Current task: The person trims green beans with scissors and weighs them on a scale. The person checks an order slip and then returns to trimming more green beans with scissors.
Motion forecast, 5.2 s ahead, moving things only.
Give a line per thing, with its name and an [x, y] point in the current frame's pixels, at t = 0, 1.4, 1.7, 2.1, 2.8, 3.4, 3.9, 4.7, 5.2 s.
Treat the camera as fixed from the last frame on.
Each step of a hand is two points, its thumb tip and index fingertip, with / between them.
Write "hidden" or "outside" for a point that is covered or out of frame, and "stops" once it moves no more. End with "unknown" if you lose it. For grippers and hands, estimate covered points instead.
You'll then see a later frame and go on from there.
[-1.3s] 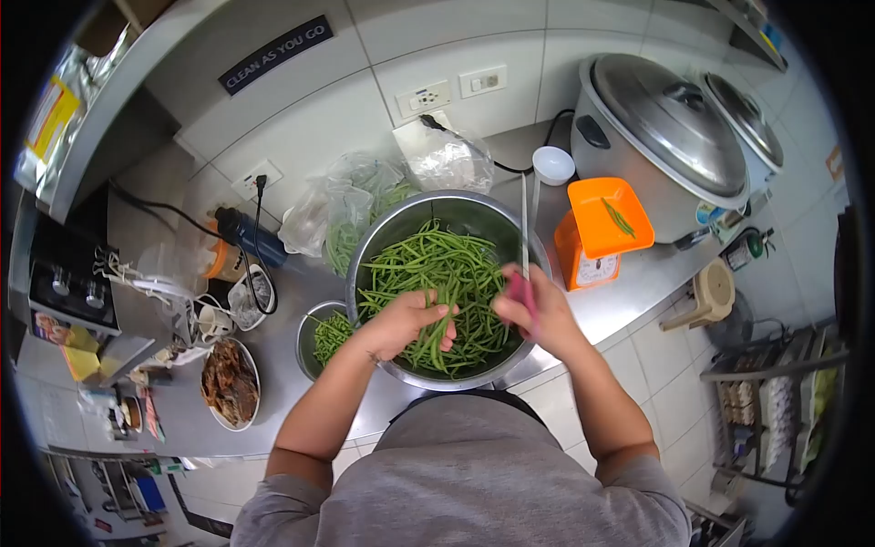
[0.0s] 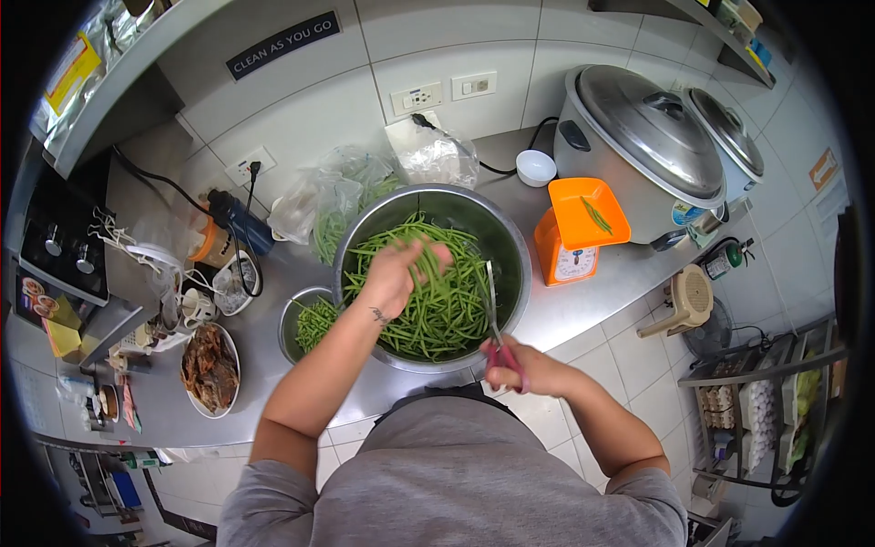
pink-handled scissors: [495, 328] [594, 312] [626, 316] [577, 287] [496, 249] [614, 289] [636, 299] [563, 287] [504, 244]
small bunch of green beans: [424, 263] [602, 209] [598, 223] [579, 220] stops
left hand: [435, 254]/[445, 258] [592, 205]/[593, 193] [586, 226]/[602, 213] [455, 193]/[449, 184] [452, 246]/[448, 223] [586, 219]/[586, 218] [626, 247]/[622, 245] [460, 272]/[445, 247] [446, 255]/[428, 231]
right hand: [483, 376]/[485, 352] [571, 340]/[574, 332] [607, 338]/[604, 333] [562, 328]/[558, 295] [478, 279]/[493, 258] [588, 306]/[596, 298] [613, 306]/[617, 309] [522, 324]/[538, 295] [452, 277]/[491, 236]

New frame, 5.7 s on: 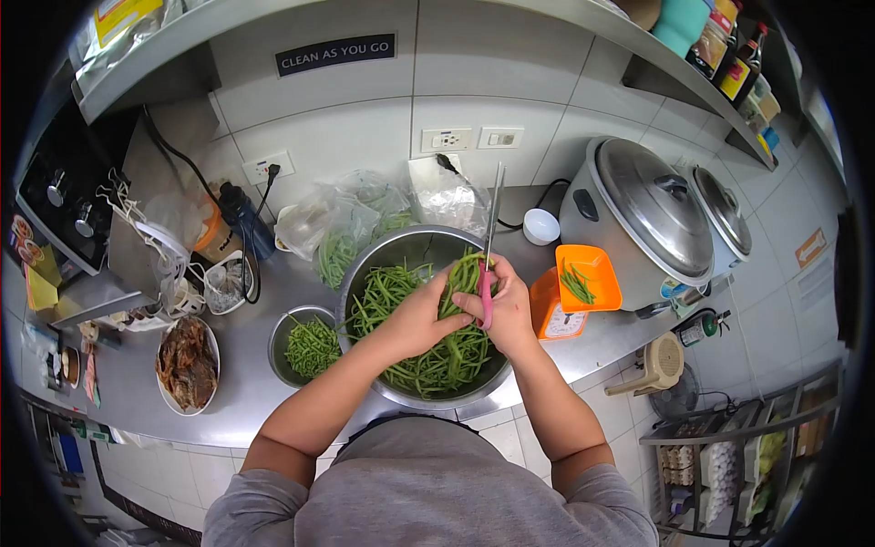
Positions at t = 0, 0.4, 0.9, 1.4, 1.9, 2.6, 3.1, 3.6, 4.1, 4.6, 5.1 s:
pink-handled scissors: [488, 252] [510, 250] [502, 260] [504, 259] [519, 269] [495, 270] [506, 266] [521, 258] [498, 321] [484, 375] [446, 372]
handful of green beans: [461, 280] [485, 282] [453, 302] [437, 304] [403, 309] [446, 320] [453, 312] [406, 305] [416, 326] [428, 364] [420, 285]
left hand: [469, 320]/[455, 265] [415, 285]/[396, 246] [445, 312]/[453, 298] [438, 316]/[442, 319] [410, 308]/[415, 296] [442, 328]/[452, 318] [443, 331]/[451, 301] [419, 311]/[422, 297] [427, 320]/[437, 323] [452, 362]/[455, 368] [413, 272]/[418, 264]
right hand: [457, 298]/[474, 257] [478, 293]/[492, 261] [467, 298]/[481, 268] [476, 292]/[492, 266] [489, 307]/[499, 283] [464, 308]/[480, 278] [467, 301]/[489, 269] [482, 297]/[499, 266] [483, 374]/[493, 333] [483, 418]/[488, 396] [428, 419]/[435, 391]

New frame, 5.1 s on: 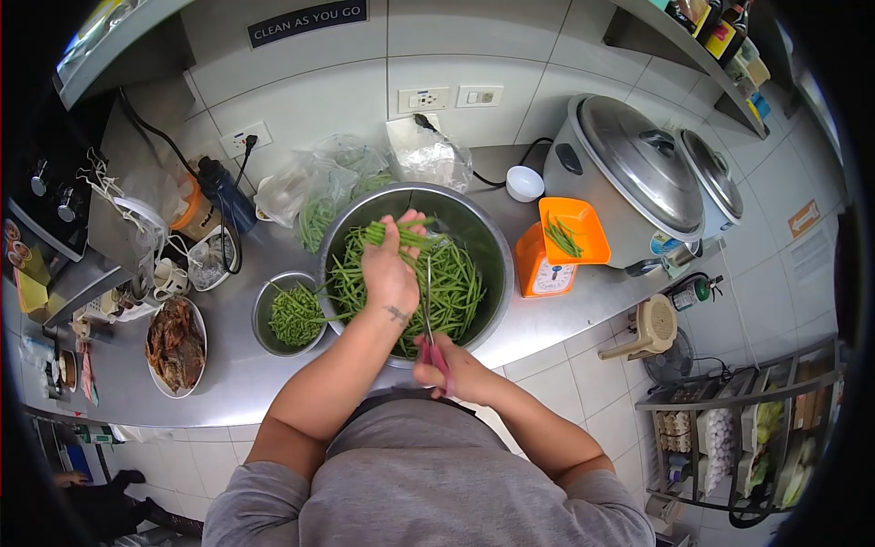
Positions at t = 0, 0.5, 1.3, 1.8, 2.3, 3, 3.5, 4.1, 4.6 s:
pink-handled scissors: [428, 325] [446, 312] [466, 314] [478, 313] [560, 335] [543, 283] [477, 238] [481, 260] [171, 436]
handful of green beans: [396, 237] [399, 272] [408, 250] [422, 250] [579, 240] [571, 229] [571, 229] [571, 229] hidden
left hand: [388, 223]/[393, 215] [396, 260]/[399, 259] [412, 246]/[417, 239] [421, 258]/[423, 249] [569, 239]/[583, 229] [421, 211]/[402, 201] [443, 278]/[436, 259] [419, 294]/[403, 283] [213, 534]/[211, 533]
right hand: [410, 376]/[418, 348] [423, 343]/[435, 341] [444, 361]/[459, 332] [468, 355]/[479, 342] [551, 369]/[555, 353] [538, 333]/[530, 302] [462, 259]/[461, 249] [463, 279]/[469, 256] [190, 481]/[183, 455]

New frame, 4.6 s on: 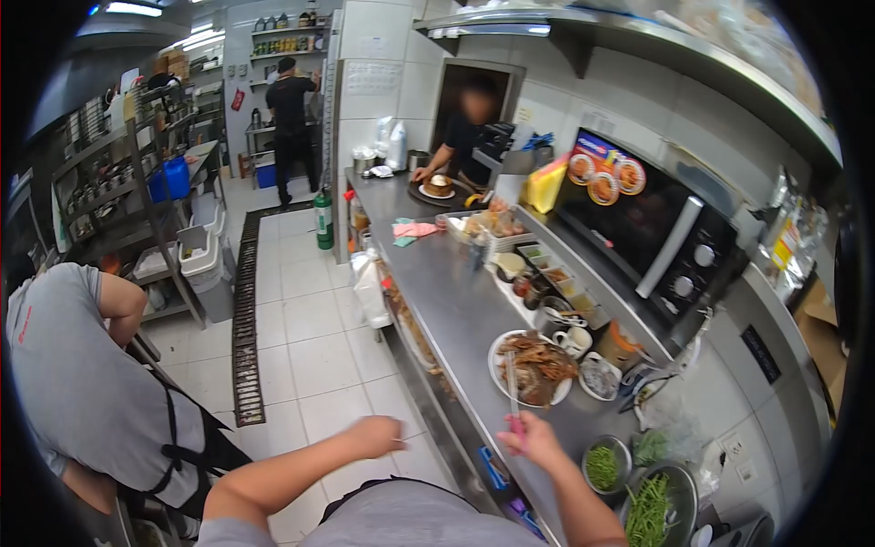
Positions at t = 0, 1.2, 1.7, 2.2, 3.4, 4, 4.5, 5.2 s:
pink-handled scissors: [514, 405] [453, 283] stops
pink and green cleaning cloths: [413, 230] hidden [367, 208] [393, 202] [423, 234] stops
white paper order slip: [437, 33] [437, 33] [437, 33] [437, 33] [445, 33] [430, 50] [358, 139] [377, 136]

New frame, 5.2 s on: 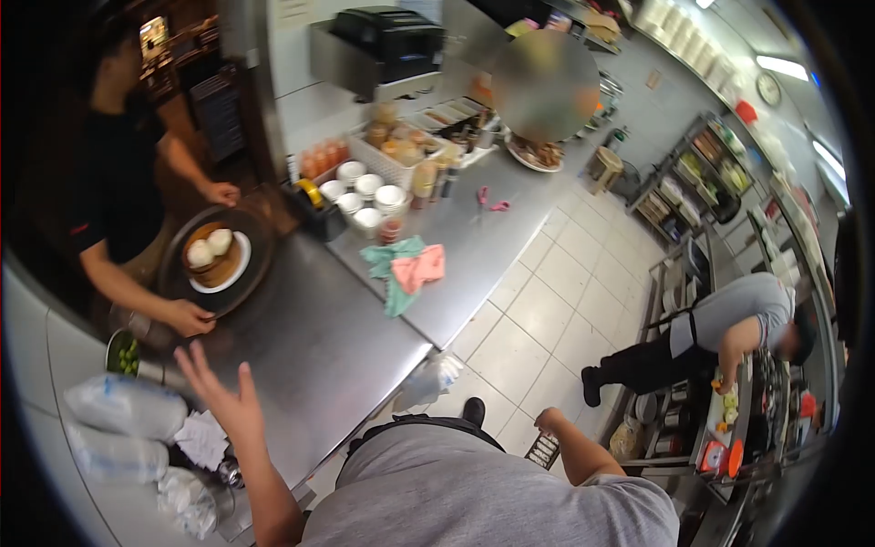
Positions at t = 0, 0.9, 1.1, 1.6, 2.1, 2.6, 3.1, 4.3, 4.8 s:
pink-handled scissors: [485, 206] [499, 206] [571, 193] [633, 177] [625, 150] [602, 103] [585, 102] stops
left hand: [235, 364]/[185, 347] [502, 207]/[498, 203] [574, 193]/[571, 189] [635, 171]/[633, 177] [578, 144]/[579, 144] [582, 102]/[579, 99] [587, 120]/[586, 120] [588, 109]/[584, 107] [594, 105]/[582, 98]
right hand: [531, 429]/[536, 432] [618, 259]/[614, 259] [633, 209]/[631, 206] [645, 182]/[641, 174] [632, 154]/[628, 152] [611, 109]/[603, 105] [592, 105]/[586, 102] stops

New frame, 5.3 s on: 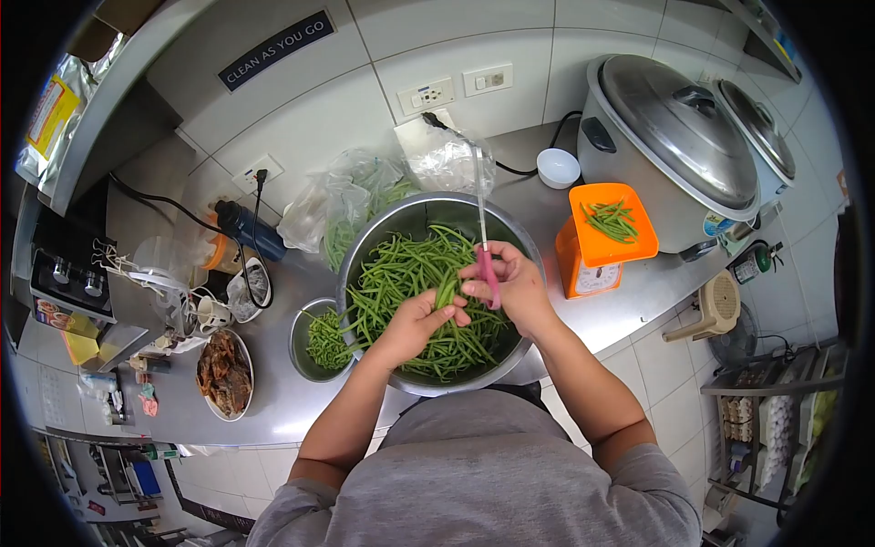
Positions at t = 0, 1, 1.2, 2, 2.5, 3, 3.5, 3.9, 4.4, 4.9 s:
pink-handled scissors: [484, 237] [465, 256] [465, 255] [479, 241] [466, 248] [441, 208] [348, 385] [335, 379] [322, 377] [326, 387]
bundle of green beans: [447, 289] [437, 297] [438, 298] [447, 299] [459, 309] [407, 281] [284, 371] [295, 376] [295, 352] [289, 365]
left hand: [455, 309]/[462, 304] [454, 310]/[445, 301] [454, 307]/[449, 301] [460, 306]/[461, 309] [469, 314]/[468, 317] [421, 289]/[423, 282] [295, 356]/[303, 361] [311, 363]/[315, 369] [278, 348]/[283, 345] [277, 359]/[280, 355]
right hand: [466, 283]/[478, 251] [457, 297]/[460, 267] [458, 297]/[461, 266] [460, 287]/[469, 256] [457, 295]/[463, 263] [411, 273]/[429, 220] [345, 422]/[358, 398] [330, 413]/[347, 397] [308, 405]/[329, 396] [317, 417]/[339, 402]

